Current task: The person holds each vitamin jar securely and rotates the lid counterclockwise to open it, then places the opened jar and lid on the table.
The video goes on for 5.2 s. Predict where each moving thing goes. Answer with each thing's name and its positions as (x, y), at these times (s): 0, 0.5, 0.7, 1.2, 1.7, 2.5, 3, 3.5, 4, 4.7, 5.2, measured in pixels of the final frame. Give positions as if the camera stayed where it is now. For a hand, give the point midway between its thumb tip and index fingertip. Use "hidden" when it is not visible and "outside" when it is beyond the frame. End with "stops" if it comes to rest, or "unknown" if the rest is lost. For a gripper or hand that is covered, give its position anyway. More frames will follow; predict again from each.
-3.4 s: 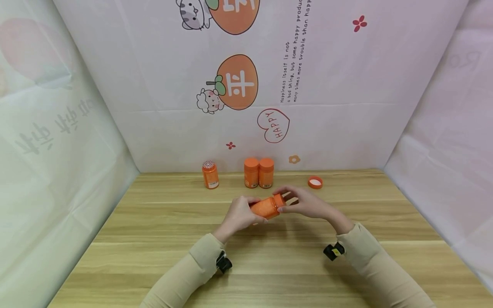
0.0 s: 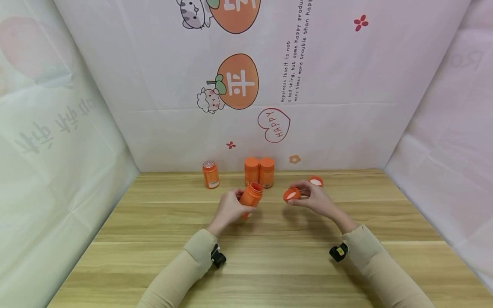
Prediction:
orange vitamin jar: (250, 198) (246, 196) (243, 195) (237, 193) (230, 192) (222, 190) (216, 188) (213, 188) (210, 187) stops
orange lid with white liner: (292, 195) (295, 196) (296, 196) (302, 196) (308, 197) (314, 196) (317, 196) (319, 195) stops
left hand: (257, 201) (252, 199) (250, 198) (243, 195) (237, 194) (228, 190) (222, 189) (219, 189) (217, 188) (215, 187) (213, 186)
right hand: (295, 194) (297, 195) (299, 194) (303, 195) (309, 196) (317, 196) (319, 194) (322, 194) (323, 193) stops

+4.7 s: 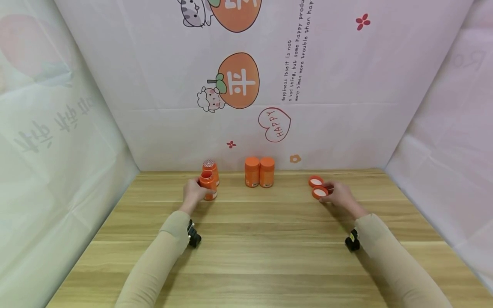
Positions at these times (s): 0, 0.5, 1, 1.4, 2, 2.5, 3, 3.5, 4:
left hand: (215, 187) (213, 185) (213, 185) (212, 186) (212, 189) (212, 193) (213, 198) (218, 200) (227, 198)
right hand: (325, 193) (326, 192) (326, 192) (327, 192) (329, 192) (331, 194) (332, 200) (328, 206) (320, 206)

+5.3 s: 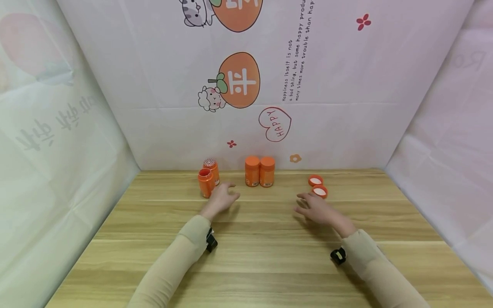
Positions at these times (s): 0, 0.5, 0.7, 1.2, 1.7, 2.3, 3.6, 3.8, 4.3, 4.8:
orange vitamin jar with lid: (253, 171) (253, 171) (253, 171) (253, 171) (253, 171) (252, 171) (251, 173) (251, 174) (251, 176) (254, 181)
left hand: (242, 189) (244, 187) (245, 186) (248, 181) (249, 178) (252, 174) (256, 174) (256, 174) (256, 177) (260, 181)
right hand: (301, 201) (297, 199) (296, 198) (293, 195) (290, 194) (287, 194) unknown

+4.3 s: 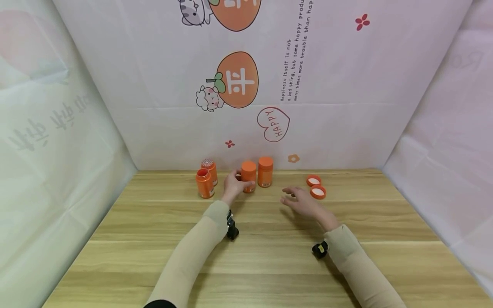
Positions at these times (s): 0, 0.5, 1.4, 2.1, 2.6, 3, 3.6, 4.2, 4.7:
orange vitamin jar with lid: (249, 176) (252, 182) (255, 186) (255, 189) (257, 193) (261, 196) (264, 199) (265, 202) (266, 204)
left hand: (254, 178) (258, 182) (260, 188) (260, 191) (261, 196) (265, 200) (267, 204) (269, 206) (270, 208)
right hand: (286, 195) (285, 195) (287, 196) (287, 194) (287, 193) (286, 191) (283, 191) (279, 191) (275, 193)

